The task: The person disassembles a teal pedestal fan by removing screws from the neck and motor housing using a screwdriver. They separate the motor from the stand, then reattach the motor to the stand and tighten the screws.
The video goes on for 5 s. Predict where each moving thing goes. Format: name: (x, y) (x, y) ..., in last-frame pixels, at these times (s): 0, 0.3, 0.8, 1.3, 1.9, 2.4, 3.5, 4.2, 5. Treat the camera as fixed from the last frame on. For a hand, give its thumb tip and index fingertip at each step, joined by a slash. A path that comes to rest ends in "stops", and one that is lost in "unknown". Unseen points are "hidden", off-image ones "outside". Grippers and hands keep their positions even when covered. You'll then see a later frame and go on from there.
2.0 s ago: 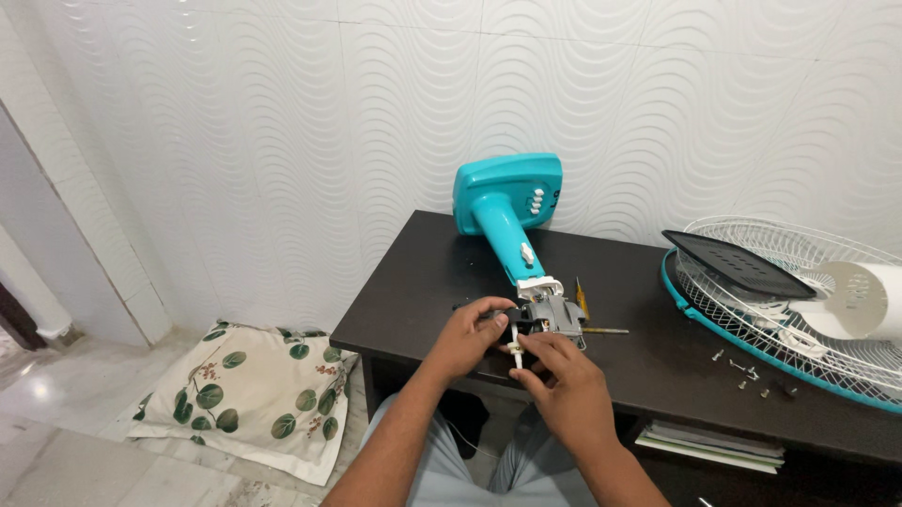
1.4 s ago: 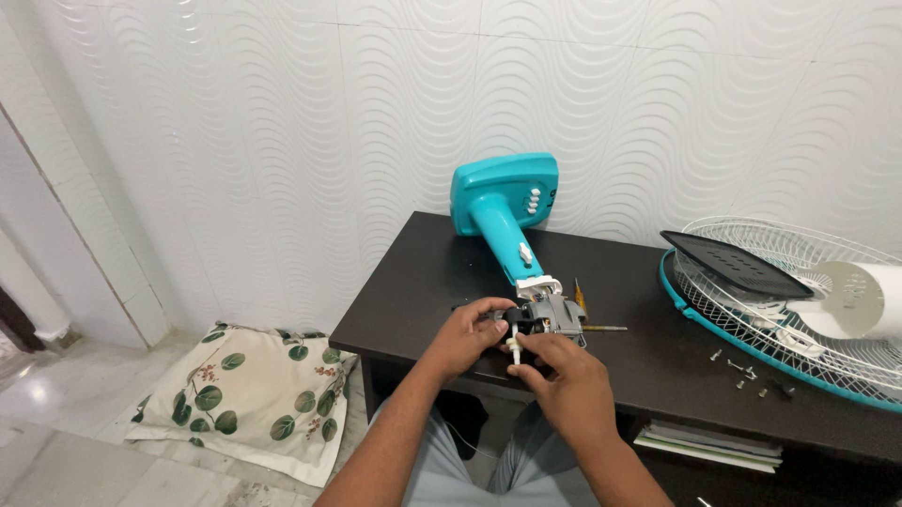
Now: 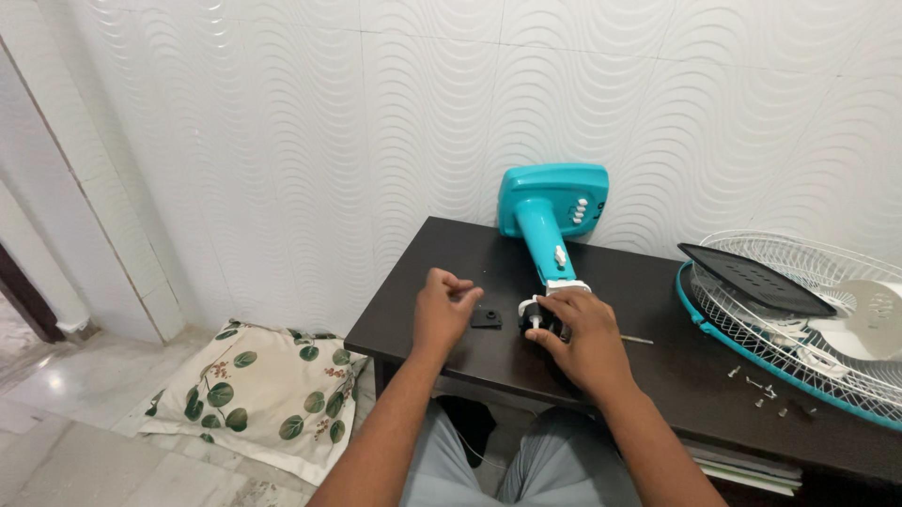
black plastic gearbox cover: (486, 320) (489, 316) (502, 313) (526, 322) (533, 318) stops
left hand: (479, 287)/(457, 280) (492, 327)/(486, 300) (502, 315)/(493, 293) (519, 329)/(519, 312) (525, 322)/(521, 314) (526, 314)/(519, 299) (534, 329)/(539, 298) stops
right hand: (530, 336)/(542, 301) (525, 327)/(542, 291) (534, 345)/(541, 292) (542, 342)/(546, 292) (541, 336)/(544, 292) (548, 319)/(547, 294) (658, 346)/(663, 345) (723, 382)/(735, 375) (624, 353)/(629, 346)

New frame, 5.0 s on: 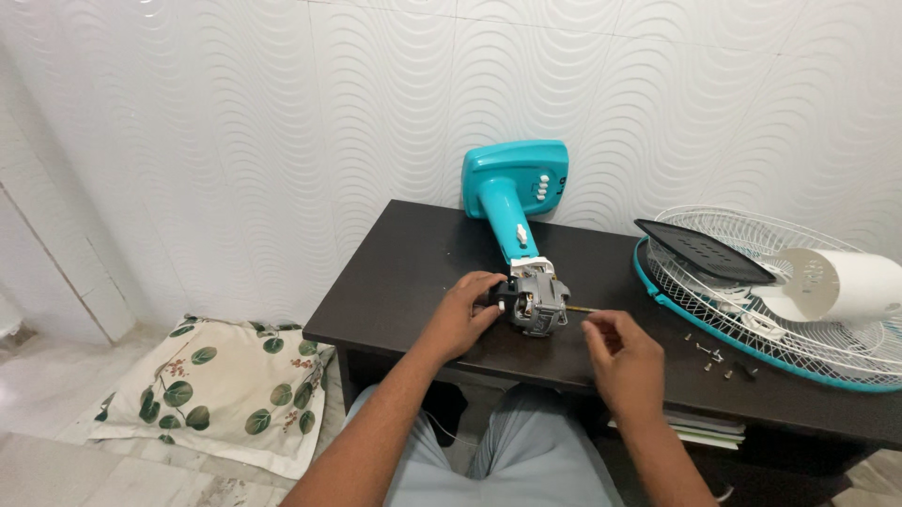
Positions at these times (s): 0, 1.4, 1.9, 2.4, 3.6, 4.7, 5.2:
teal fan stand with motor: (510, 228) (496, 226) stops
right hand: (587, 327)/(591, 320) (522, 309)/(527, 302) (517, 309)/(525, 304) (518, 310)/(534, 297) (518, 306)/(530, 307) (523, 309)/(530, 307) (522, 324)/(523, 291)

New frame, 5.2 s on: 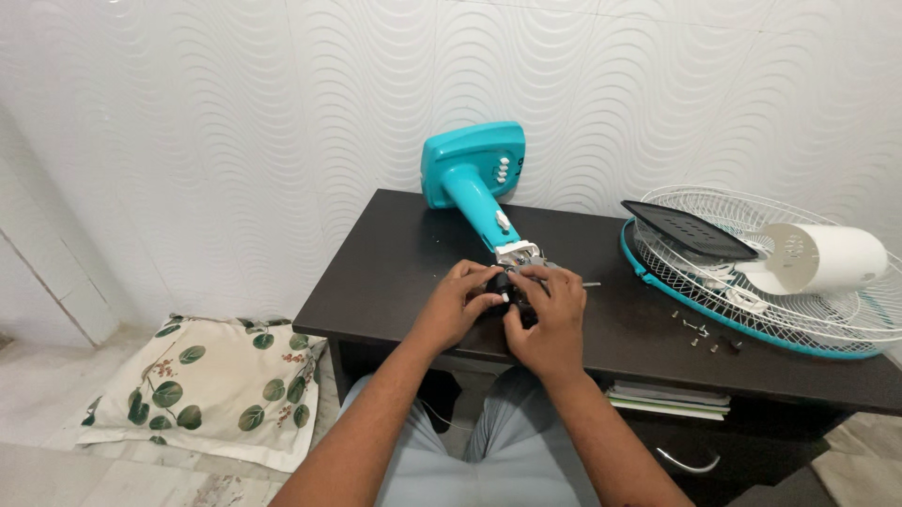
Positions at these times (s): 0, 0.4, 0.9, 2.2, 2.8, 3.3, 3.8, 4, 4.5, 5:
right hand: (512, 309)/(513, 276) (505, 307)/(506, 275) (730, 333)/(729, 330) (552, 319)/(557, 313) (512, 289)/(523, 295) (516, 289)/(526, 294) (514, 291)/(525, 295) (515, 289)/(525, 296) (580, 308)/(588, 310) (756, 349)/(763, 347)

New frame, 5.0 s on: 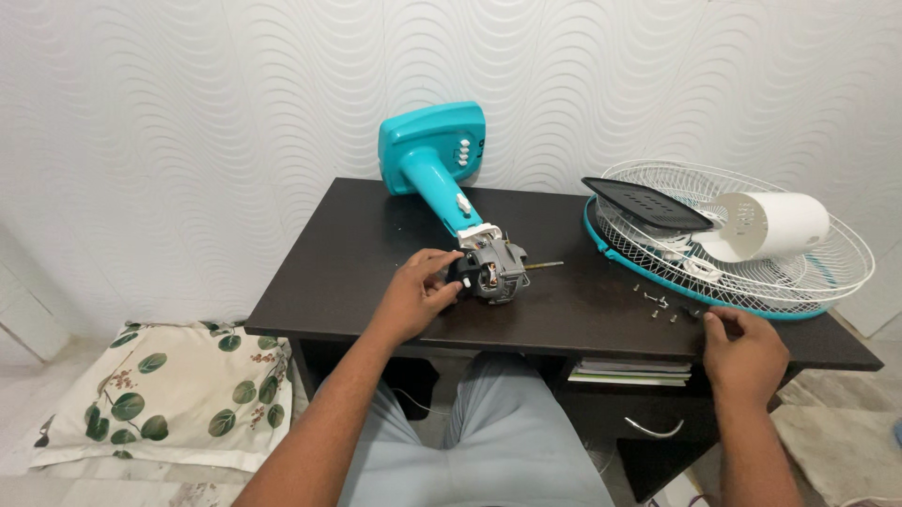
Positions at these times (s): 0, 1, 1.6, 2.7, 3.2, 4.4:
small metal screw: hidden hidden hidden (497, 281) (471, 278) hidden
right hand: (711, 316)/(718, 312) (709, 311)/(718, 301) (664, 299)/(670, 294) (502, 286)/(504, 276) (477, 290)/(476, 277) (484, 281)/(481, 273)

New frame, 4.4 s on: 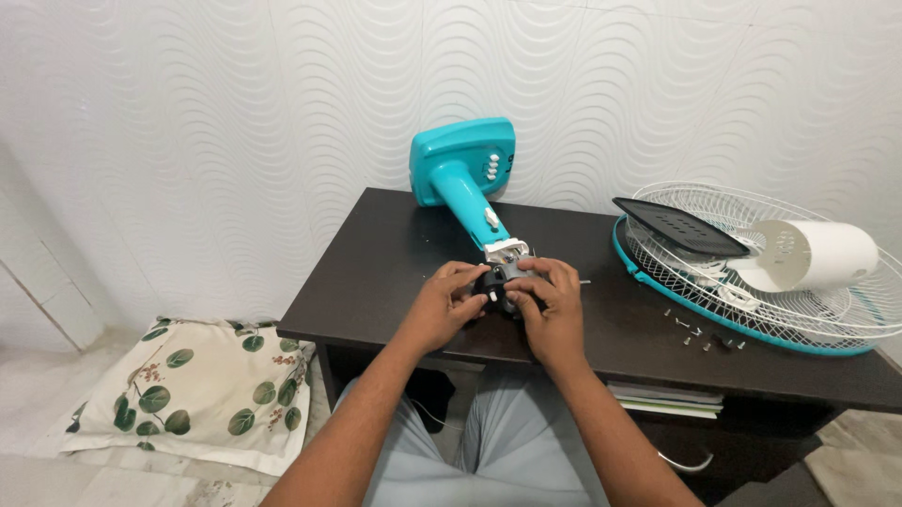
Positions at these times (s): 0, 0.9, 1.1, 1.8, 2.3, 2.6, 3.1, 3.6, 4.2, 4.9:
teal fan stand with motor: (471, 210) (469, 212) (468, 213) (465, 213) (466, 213) (467, 214) (470, 212) (469, 215) (441, 207) (444, 208)
black plastic gearbox cover: (492, 284) (489, 287) (488, 287) (490, 287) (490, 289) (491, 289) (491, 289) (488, 293) (465, 284) (466, 282)
left hand: (482, 301)/(488, 270) (481, 304)/(488, 274) (481, 302)/(488, 272) (484, 305)/(490, 274) (485, 305)/(490, 273) (484, 307)/(489, 274) (482, 307)/(489, 275) (483, 310)/(489, 274) (459, 298)/(461, 271) (462, 298)/(467, 268)
right hand: (512, 296)/(510, 288) (506, 296)/(511, 285) (504, 296)/(512, 286) (501, 297)/(510, 291) (501, 299)/(509, 291) (506, 294)/(515, 292) (593, 333)/(597, 326) (597, 345)/(601, 340) (554, 296)/(556, 284) (547, 286)/(561, 284)

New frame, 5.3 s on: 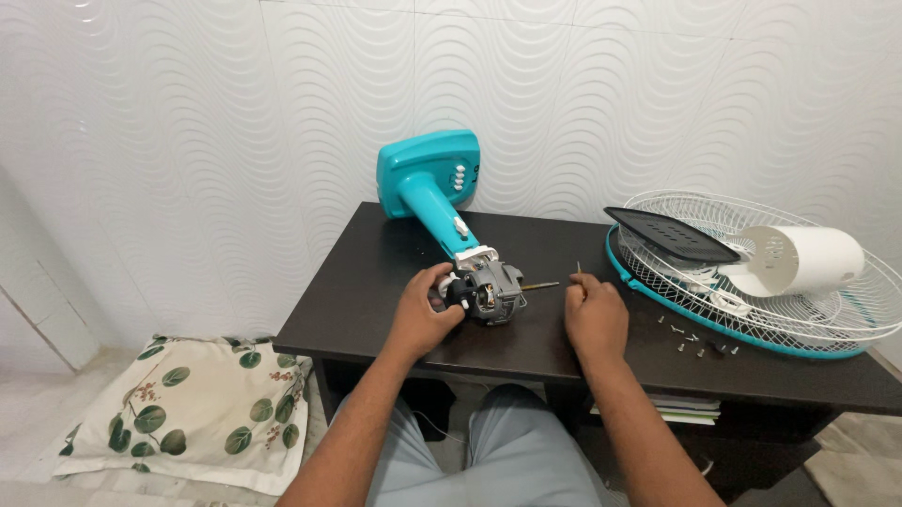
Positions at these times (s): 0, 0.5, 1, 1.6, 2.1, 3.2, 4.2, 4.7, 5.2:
yellow screwdriver: (579, 279) (571, 287) (510, 327) (510, 326) (497, 316) stops
left hand: (457, 309)/(451, 266) (460, 311)/(453, 275) (473, 316)/(454, 267) (473, 311)/(471, 268) (475, 304)/(467, 270) (470, 295)/(468, 274) (473, 297)/(471, 274) (472, 296)/(466, 262) (474, 298)/(473, 272)
right hand: (573, 288)/(575, 277) (573, 279)/(589, 276) (509, 327)/(514, 319) (506, 328)/(512, 316) (498, 324)/(508, 321) (511, 317)/(523, 326) (502, 323)/(510, 320) (508, 328)/(515, 316) (511, 322)/(494, 326)

